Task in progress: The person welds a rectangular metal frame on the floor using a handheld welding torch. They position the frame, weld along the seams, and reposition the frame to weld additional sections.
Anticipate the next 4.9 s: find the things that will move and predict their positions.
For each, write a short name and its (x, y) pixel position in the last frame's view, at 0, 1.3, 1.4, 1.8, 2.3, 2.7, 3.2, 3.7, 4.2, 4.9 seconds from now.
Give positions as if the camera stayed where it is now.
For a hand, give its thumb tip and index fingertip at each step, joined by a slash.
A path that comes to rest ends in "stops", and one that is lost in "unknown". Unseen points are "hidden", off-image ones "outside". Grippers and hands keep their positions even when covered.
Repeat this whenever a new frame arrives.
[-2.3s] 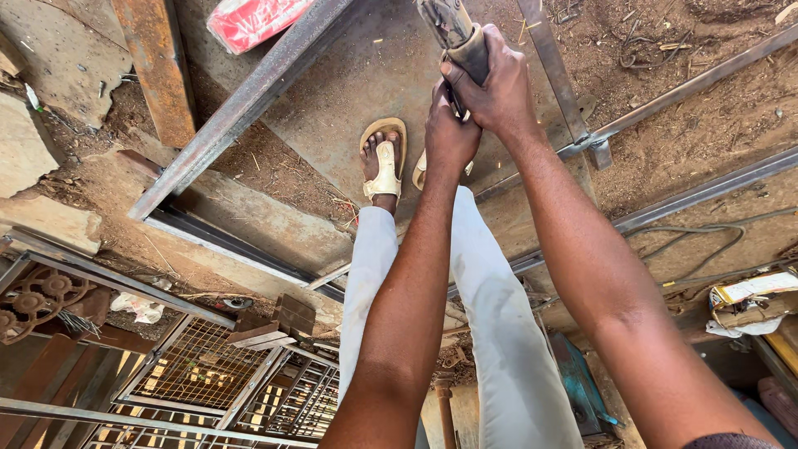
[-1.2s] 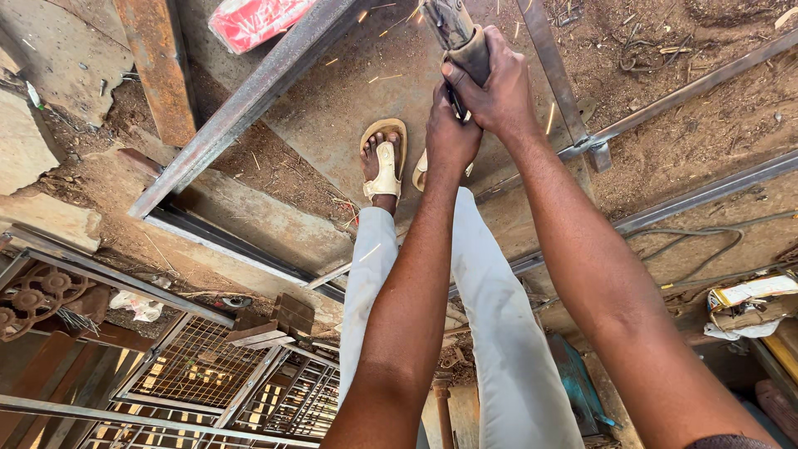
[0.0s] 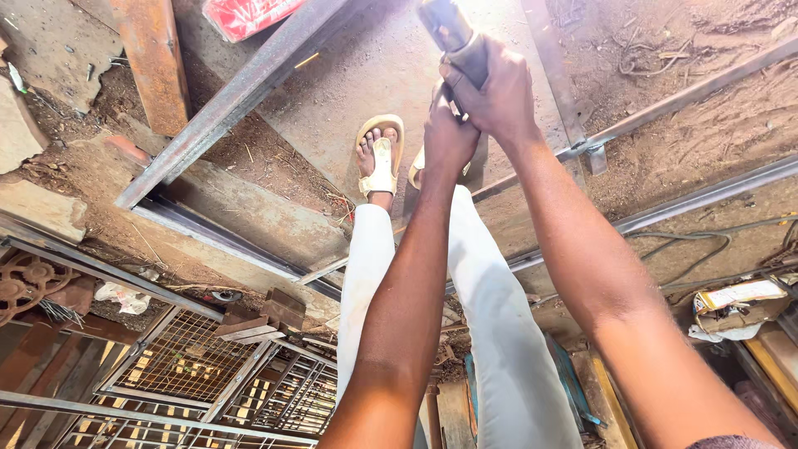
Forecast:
welding electrode holder: (461, 47) outside outside outside outside outside outside outside outside outside
left hand: (477, 109)/(452, 78) (436, 72)/(388, 23) (434, 74)/(389, 27) (431, 71)/(382, 23) (431, 71)/(380, 22) (427, 71)/(378, 24) (427, 69)/(376, 23) (425, 71)/(376, 24) (428, 70)/(375, 20) (450, 59)/outside
right hand: (443, 69)/(466, 53) (395, 26)/outside (392, 22)/outside (387, 23)/outside (387, 26)/outside (387, 26)/outside (385, 25)/outside (386, 26)/outside (389, 22)/outside outside

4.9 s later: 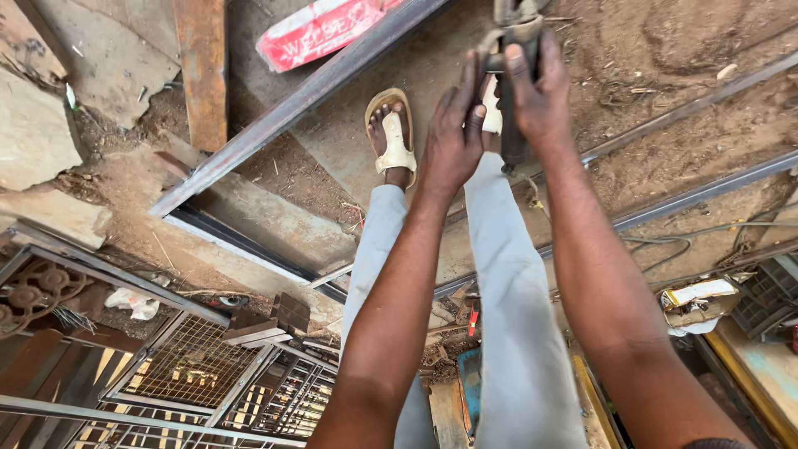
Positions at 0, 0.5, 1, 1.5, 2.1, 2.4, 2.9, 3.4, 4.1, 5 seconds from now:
welding electrode holder: (520, 35) outside outside outside outside outside outside outside outside outside
left hand: (489, 107)/(469, 48) (567, 66)/(552, 27) (567, 61)/(544, 25) (563, 63)/(542, 27) (560, 60)/(536, 33) (561, 55)/(537, 26) (559, 52)/(536, 22) (559, 49)/(541, 23) (557, 49)/(537, 22) (557, 56)/(548, 28)
right hand: (510, 50)/(523, 31) (552, 19)/outside (546, 22)/outside (544, 25)/outside (543, 21)/outside (539, 21)/outside (540, 19)/outside (534, 18)/outside (533, 17)/outside (544, 20)/outside

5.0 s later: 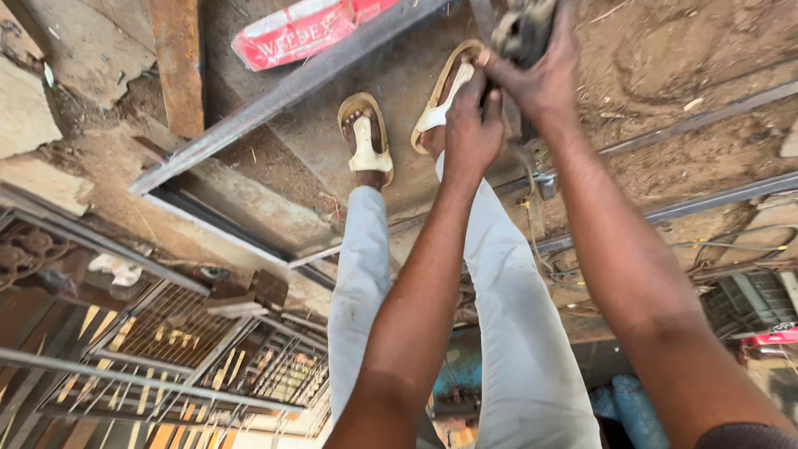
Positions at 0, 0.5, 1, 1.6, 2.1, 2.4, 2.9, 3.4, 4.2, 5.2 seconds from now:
welding electrode holder: (526, 34) (461, 125) (302, 192) (255, 190) (271, 175) (264, 180) stops
left hand: (497, 94)/(489, 68) (452, 180)/(439, 151) (345, 217)/(337, 202) (312, 229)/(289, 214) (309, 231)/(295, 216) (309, 232)/(298, 216) (311, 234)/(297, 216) (311, 234)/(296, 215) (312, 232)/(301, 214) (314, 233)/(303, 214)
right hand: (484, 63)/(539, 7) (445, 162)/(473, 121) (314, 231)/(289, 194) (274, 192)/(243, 187) (289, 197)/(269, 168) (281, 203)/(267, 177) (282, 207)/(263, 180) stops

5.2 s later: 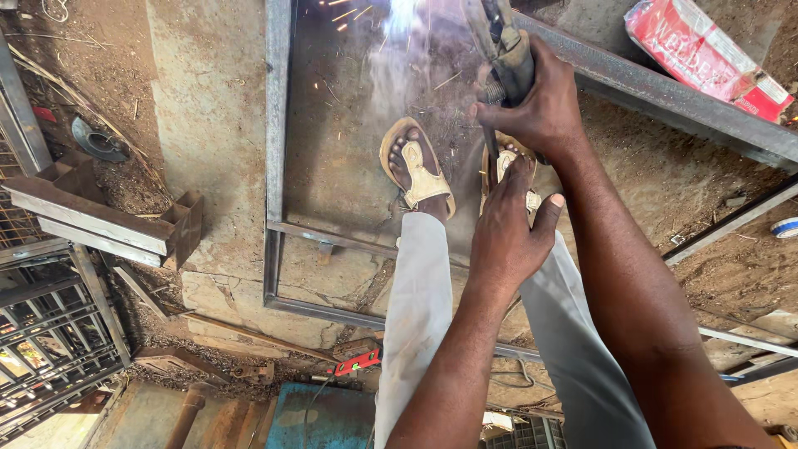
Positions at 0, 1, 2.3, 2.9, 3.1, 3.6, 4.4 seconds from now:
welding electrode holder: (507, 57) (527, 46) (514, 65) (516, 64) (528, 61) (408, 71) (401, 31)
left hand: (558, 198)/(524, 156) (557, 196)/(518, 156) (556, 194)/(510, 153) (555, 193)/(510, 151) (554, 193)/(506, 149) (527, 175)/(461, 147) (523, 163)/(463, 141)
right hand: (475, 108)/(501, 48) (488, 84)/(506, 45) (497, 60)/(499, 48) (503, 59)/(500, 49) (503, 66)/(514, 47) (409, 107)/(427, 55) (394, 74)/(410, 16)

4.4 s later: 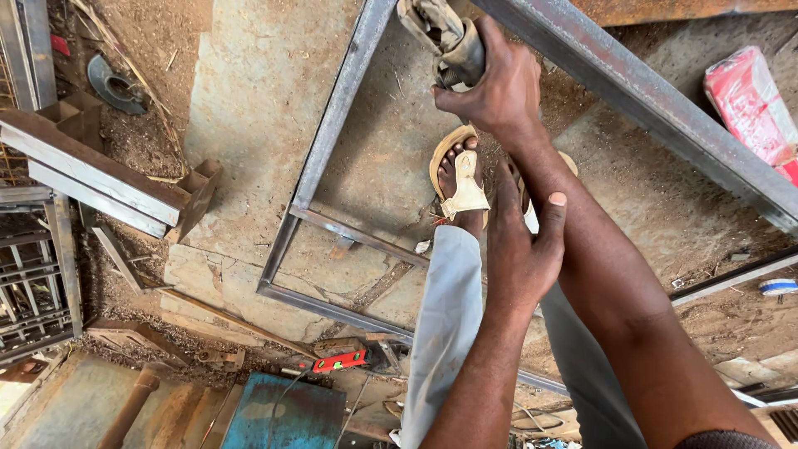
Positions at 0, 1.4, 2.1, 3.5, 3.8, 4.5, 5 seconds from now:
welding electrode holder: (454, 47) (466, 43) (466, 45) (466, 37) (466, 37) (466, 34) (467, 30)
right hand: (437, 88)/(467, 35) (440, 88)/(472, 35) (442, 88)/(473, 37) (447, 81)/(476, 28) (445, 83)/(475, 28) (444, 81)/(476, 24) (448, 78)/(482, 27)

